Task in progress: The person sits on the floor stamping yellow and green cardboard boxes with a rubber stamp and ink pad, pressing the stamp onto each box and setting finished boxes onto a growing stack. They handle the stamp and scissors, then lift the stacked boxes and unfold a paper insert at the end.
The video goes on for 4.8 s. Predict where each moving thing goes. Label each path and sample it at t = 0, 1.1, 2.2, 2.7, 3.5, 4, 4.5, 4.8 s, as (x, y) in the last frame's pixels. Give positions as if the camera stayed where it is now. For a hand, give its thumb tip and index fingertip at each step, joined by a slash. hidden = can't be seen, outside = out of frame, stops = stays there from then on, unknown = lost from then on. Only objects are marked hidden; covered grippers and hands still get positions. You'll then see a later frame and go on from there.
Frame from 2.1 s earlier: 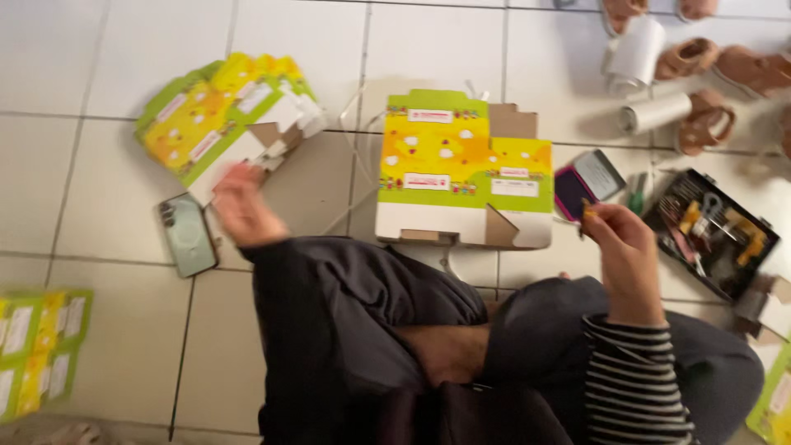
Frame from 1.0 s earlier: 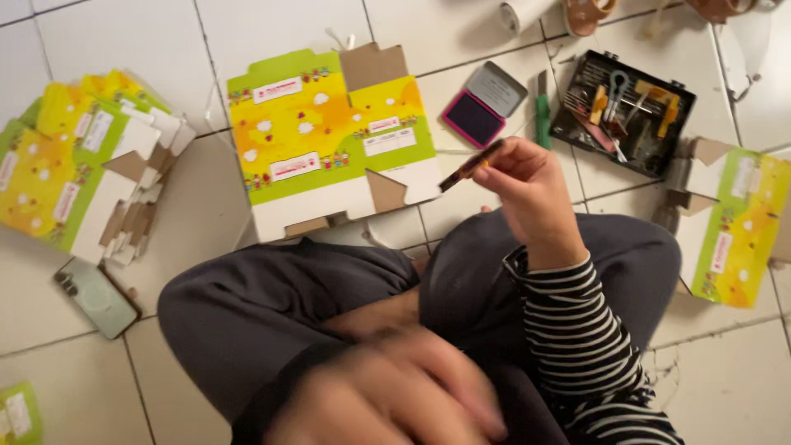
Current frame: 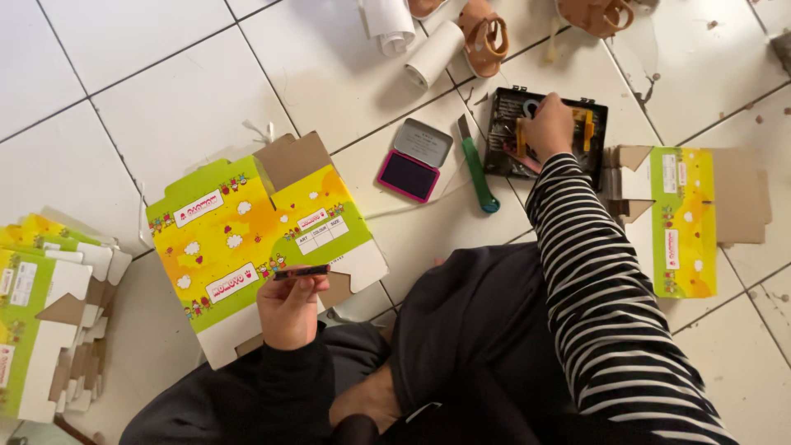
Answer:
small yellow rubber stamp: (302, 271) (285, 261) (349, 296) (343, 313) (333, 307) (332, 323) (335, 334) (337, 333)
yellow stamp holder full of rubber letters: hidden (477, 81) (335, 280) (334, 292) (323, 292) (322, 309) (324, 323) (327, 322)
black thread snip scissors: (530, 111) (508, 78) (442, 261) (383, 303) (424, 274) (409, 287) (439, 209) (432, 202)
left hand: (303, 282)/(305, 271) (294, 270)/(289, 259) (350, 296)/(333, 283) (353, 309)/(342, 291) (334, 305)/(320, 291) (332, 315)/(313, 304) (326, 322)/(310, 310) (326, 325)/(312, 311)
right hand: (521, 117)/(542, 109) (486, 94)/(490, 97) (405, 277)/(423, 247) (373, 328)/(371, 288) (397, 291)/(416, 255) (388, 309)/(398, 270) (439, 227)/(438, 178) (430, 220)/(446, 154)

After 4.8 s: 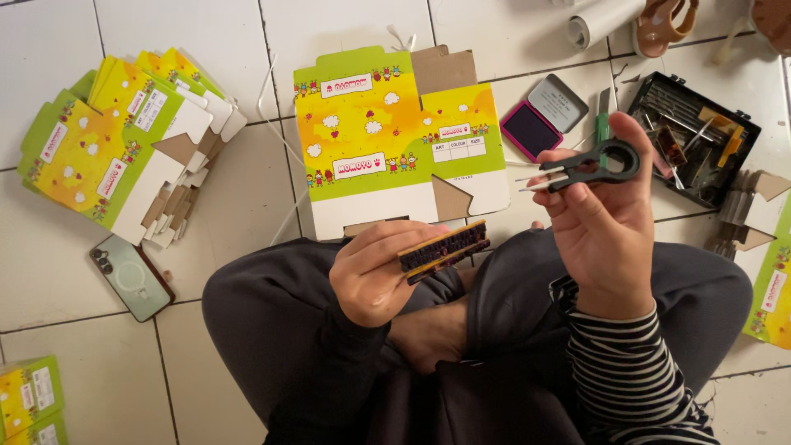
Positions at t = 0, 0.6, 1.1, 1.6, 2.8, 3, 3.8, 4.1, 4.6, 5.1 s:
small yellow rubber stamp: (449, 262) (452, 263) (451, 263) (448, 265) (441, 282) (442, 275) (448, 268) (446, 272) (447, 274) (451, 264)
yellow stamp holder full of rubber letters: (442, 248) (444, 248) (443, 249) (438, 250) (453, 257) (457, 251) (462, 243) (463, 245) (460, 247) (464, 241)
black thread snip scissors: (586, 167) (583, 170) (582, 169) (581, 168) (521, 275) (520, 273) (547, 260) (541, 264) (530, 264) (552, 255)
left hand: (436, 252)/(437, 232) (438, 253)/(440, 231) (437, 253)/(438, 233) (437, 251)/(431, 234) (435, 265)/(445, 247) (442, 259)/(446, 245) (459, 254)/(461, 233) stops
right hand: (576, 185)/(613, 124) (567, 192)/(606, 126) (564, 191)/(603, 128) (560, 190)/(602, 126) (482, 280)/(552, 254) (481, 276)/(550, 250) (505, 258)/(581, 235) (496, 267)/(573, 240) (489, 267)/(560, 239) (509, 260)/(587, 226)

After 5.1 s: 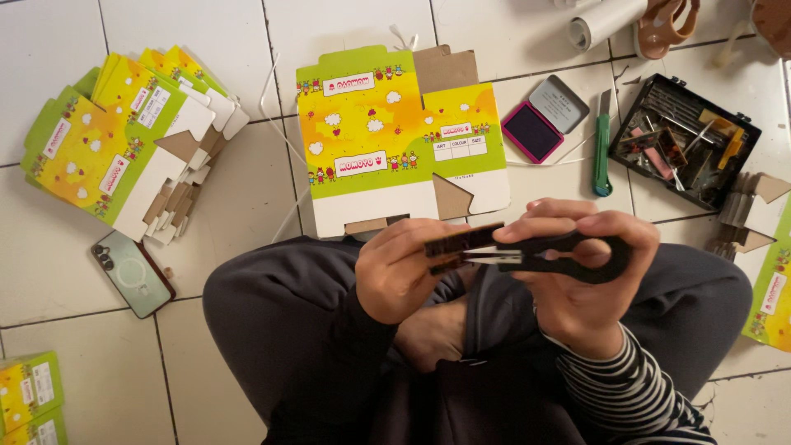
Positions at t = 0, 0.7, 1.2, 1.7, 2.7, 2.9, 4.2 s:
small yellow rubber stamp: (450, 265) (428, 277) (423, 275) (423, 273) (422, 198) (429, 191) (572, 114)
yellow stamp holder full of rubber letters: (463, 241) (435, 299) (433, 293) (429, 291) hidden hidden hidden
black thread snip scissors: (551, 256) (541, 278) (527, 256) (528, 265) (646, 113) hidden hidden
left hand: (455, 258)/(457, 237) (422, 243)/(470, 284) (417, 232)/(447, 285) (410, 231)/(453, 279) (423, 204)/(424, 195) (425, 197)/(424, 187) (443, 202)/(443, 181)
right hand: (508, 261)/(586, 227) (497, 274)/(574, 257) (498, 270)/(559, 229) (490, 265)/(554, 235) (627, 132)/(623, 121) (653, 147)/(659, 145) (572, 117)/(578, 104)

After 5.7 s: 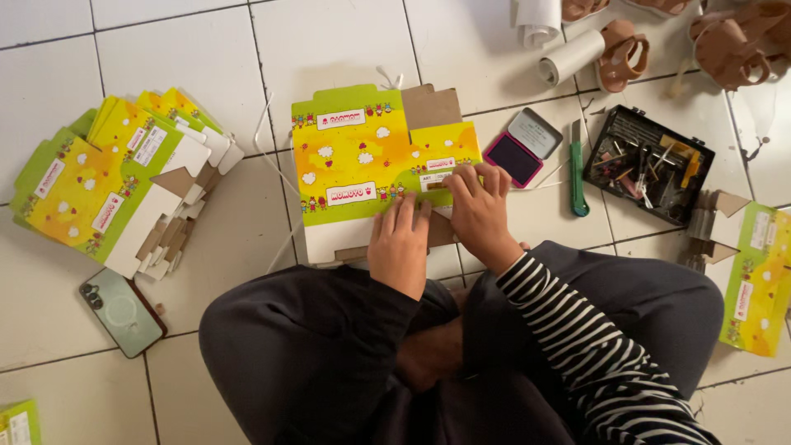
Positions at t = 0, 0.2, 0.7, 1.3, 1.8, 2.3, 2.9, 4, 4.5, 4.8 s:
small yellow rubber stamp: (439, 184) (436, 187) (431, 190) (468, 221) (528, 177) (536, 152) (505, 156) (438, 182) (471, 220) (504, 189)
flat yellow and green cardboard box: (381, 169) (381, 169) (381, 169) (382, 166) (286, 93) (126, 178) stops
flat yellow and green cardboard box: hidden hidden hidden hidden (386, 173) (386, 173) (386, 173) (386, 173) (383, 165) (360, 127)
left hand: (422, 229)/(424, 202) (423, 233)/(425, 203) (417, 225)/(423, 190) (305, 220)/(298, 219) (216, 211)/(194, 191) (194, 217)/(150, 213) (431, 253)/(423, 204) (427, 242)/(423, 183) (310, 220)/(299, 221) (263, 202)/(256, 188)
right hand: (452, 192)/(445, 180) (450, 195)/(443, 183) (445, 190)/(438, 184) (480, 218)/(483, 210) (538, 173)/(529, 172) (534, 151)/(543, 149) (513, 151)/(510, 153) (457, 179)/(448, 172) (486, 217)/(486, 213) (512, 192)/(507, 191)

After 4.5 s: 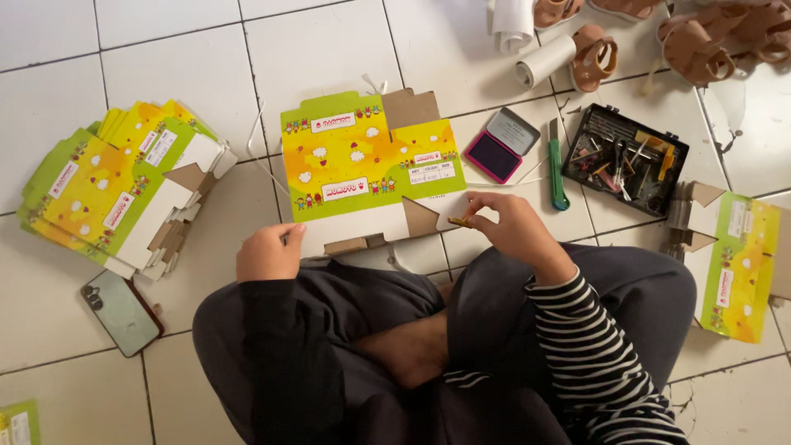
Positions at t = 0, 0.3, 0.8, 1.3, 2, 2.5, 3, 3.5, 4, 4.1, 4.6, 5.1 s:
small yellow rubber stamp: (459, 222) (488, 190) (530, 157) (493, 161) (432, 184) (427, 188) (477, 198) (485, 205) (526, 162) (536, 151) (491, 162) (476, 139)
flat yellow and green cardboard box: (371, 171) (348, 134) (126, 190) (126, 190) (126, 190) (126, 190) (126, 190) (126, 190) hidden hidden hidden hidden
flat yellow and green cardboard box: hidden hidden (373, 174) (373, 174) (373, 174) (373, 174) (373, 174) (363, 143) (117, 179) (121, 188) stops
left hand: (302, 226)/(292, 227) (256, 209)/(250, 195) (93, 268)/(52, 278) (420, 242)/(406, 207) (423, 251)/(418, 201) (420, 251)/(421, 192) (311, 226)/(293, 220) (284, 212)/(276, 195) (130, 237)/(91, 251) (182, 219)/(136, 222) (426, 247)/(416, 209) (421, 253)/(418, 205)
right hand: (472, 218)/(473, 215) (495, 193)/(491, 193) (531, 156)/(540, 155) (497, 159)/(498, 159) (445, 190)/(440, 181) (442, 191)/(435, 184) (485, 198)/(485, 192) (489, 200)/(486, 201) (539, 162)/(538, 158) (538, 151)/(544, 147) (500, 163)/(499, 162) (486, 153)/(481, 150)

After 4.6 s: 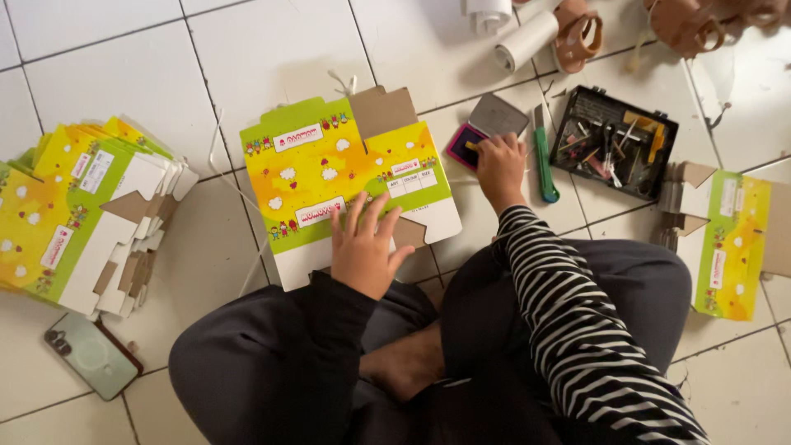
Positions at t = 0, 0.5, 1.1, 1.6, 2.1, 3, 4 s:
small yellow rubber stamp: (472, 146) (454, 126) (409, 186) (456, 166) (460, 206) stops
flat yellow and green cardboard box: (344, 185) (344, 185) (344, 185) (344, 185) (346, 175) (346, 169) (344, 162)
left hand: (409, 248)/(395, 209) (405, 253)/(397, 204) (404, 250)/(400, 192) (332, 229)/(298, 201) (291, 235)/(275, 236) (299, 232)/(279, 236) (300, 218)/(270, 230)
right hand: (481, 147)/(480, 146) (465, 141)/(460, 138) (423, 189)/(416, 181) (463, 171)/(462, 168) (466, 202)/(462, 201) (473, 189)/(468, 186) (468, 192)/(461, 191)

